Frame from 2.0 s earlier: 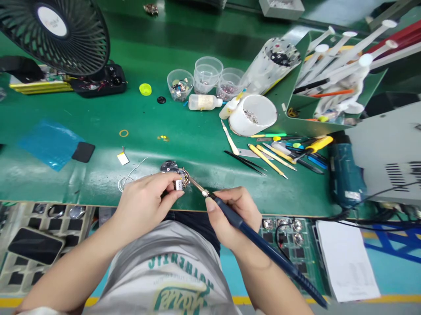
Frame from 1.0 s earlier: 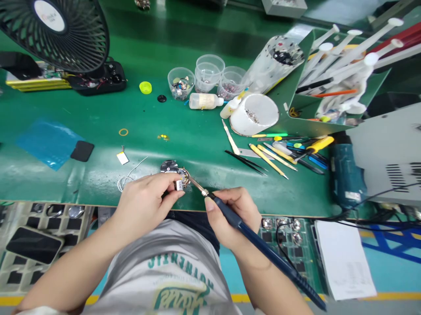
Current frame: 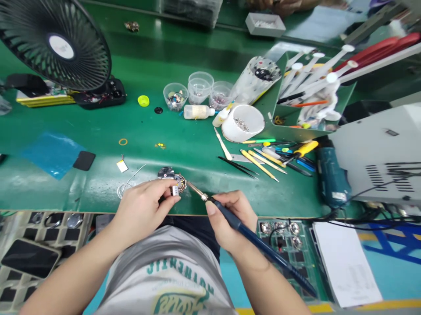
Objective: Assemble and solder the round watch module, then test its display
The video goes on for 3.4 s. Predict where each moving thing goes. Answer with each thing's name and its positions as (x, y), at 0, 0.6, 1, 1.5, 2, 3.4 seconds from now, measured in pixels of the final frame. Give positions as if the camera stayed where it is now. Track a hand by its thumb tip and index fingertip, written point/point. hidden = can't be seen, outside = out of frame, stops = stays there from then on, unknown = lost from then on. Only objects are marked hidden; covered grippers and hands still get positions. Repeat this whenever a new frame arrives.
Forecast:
dark blue soldering iron: (250, 235) (257, 244) (249, 241) (249, 241) (246, 243) (288, 228)
right hand: (206, 200)/(212, 203) (210, 205)/(217, 209) (204, 203)/(210, 205) (203, 201)/(209, 202) (200, 202)/(206, 203) (253, 195)/(256, 195)

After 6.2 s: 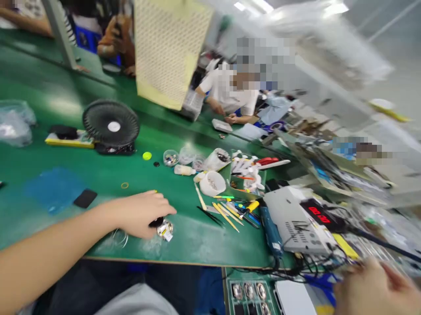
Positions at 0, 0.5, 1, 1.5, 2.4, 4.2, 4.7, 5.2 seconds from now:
left hand: (153, 226)/(174, 215) (155, 226)/(166, 212) (155, 228)/(162, 214) (155, 228)/(172, 208) (120, 205)/(123, 199) (145, 190)/(142, 185) unknown
right hand: (356, 233)/(354, 253) (155, 235)/(155, 215) (152, 235)/(152, 217) (166, 233)/(164, 219) (174, 225)/(172, 220) (246, 297)/(245, 296) (255, 274)/(256, 275) (168, 290)/(177, 265)

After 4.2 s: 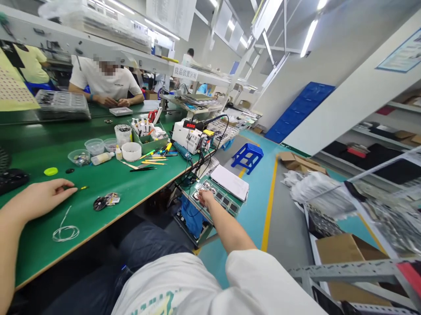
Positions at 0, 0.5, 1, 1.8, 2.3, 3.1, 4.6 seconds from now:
right hand: (196, 188)/(197, 190) (198, 177)/(200, 178) (158, 229)/(156, 215) (136, 220)/(130, 210) (144, 223)/(139, 210) (136, 225)/(131, 217) (137, 224)/(124, 228)

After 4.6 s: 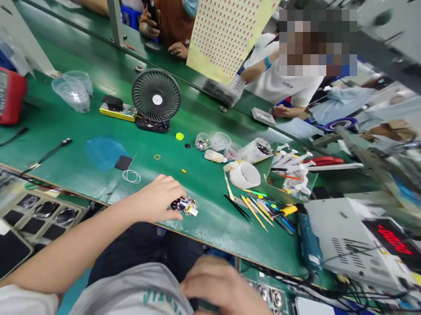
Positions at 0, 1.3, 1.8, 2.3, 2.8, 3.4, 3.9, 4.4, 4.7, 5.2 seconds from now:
left hand: (181, 218)/(182, 201) (182, 215)/(181, 201) (181, 214)/(181, 201) (181, 213)/(181, 202) (180, 212)/(182, 201) stops
right hand: (185, 310)/(172, 280) (183, 220)/(180, 199) (182, 223)/(180, 200) (181, 228)/(178, 202) (184, 223)/(182, 201) (184, 223)/(183, 201) (189, 221)/(188, 199) (198, 199)/(193, 195) (200, 199)/(193, 196) (190, 212)/(185, 203)

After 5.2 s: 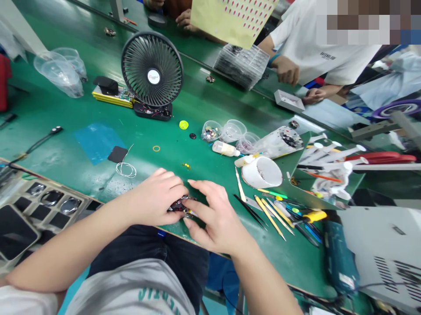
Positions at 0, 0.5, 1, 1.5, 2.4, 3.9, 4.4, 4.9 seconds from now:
round watch module: (182, 206) (181, 207) (184, 206) (187, 207) (184, 180) (191, 172) stops
left hand: (182, 209)/(183, 199) (181, 209)/(183, 199) (183, 210)/(185, 198) (188, 215)/(192, 202) (189, 187)/(190, 184) (200, 165)/(199, 165) (198, 174)/(203, 172) (198, 174)/(201, 174)
right hand: (190, 215)/(184, 203) (190, 214)/(184, 202) (207, 200)/(199, 191) (212, 191)/(207, 188) (218, 177)/(216, 179) (201, 178)/(197, 171) (202, 171)/(199, 167) (200, 170)/(197, 165)

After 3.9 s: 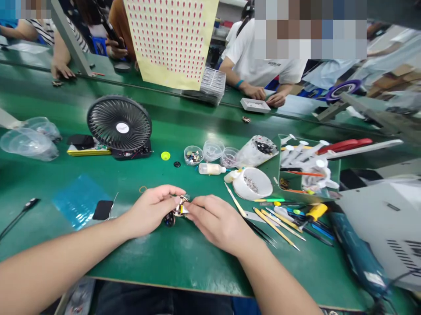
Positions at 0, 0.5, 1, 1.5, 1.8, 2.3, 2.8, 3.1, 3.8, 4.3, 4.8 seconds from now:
round watch module: (178, 210) (180, 212) (180, 214) (179, 215) (178, 215) (177, 212) (177, 209) (177, 208) (181, 201) stops
left hand: (186, 200)/(186, 197) (186, 210)/(191, 205) (185, 210)/(189, 208) (185, 209)/(188, 207) (182, 208)/(185, 209) (181, 205)/(184, 203) (180, 199)/(186, 192) (179, 198)/(185, 191) (185, 201)/(185, 191) (186, 200)/(184, 191) (185, 198)/(181, 191)
right hand: (189, 213)/(184, 207) (189, 205)/(185, 203) (187, 206)/(182, 201) (188, 206)/(184, 202) (185, 205)/(182, 201) (184, 209)/(180, 205) (186, 206)/(182, 202) (186, 206)/(182, 204) (188, 202)/(185, 202) (188, 206)/(179, 196) (187, 214)/(180, 194)

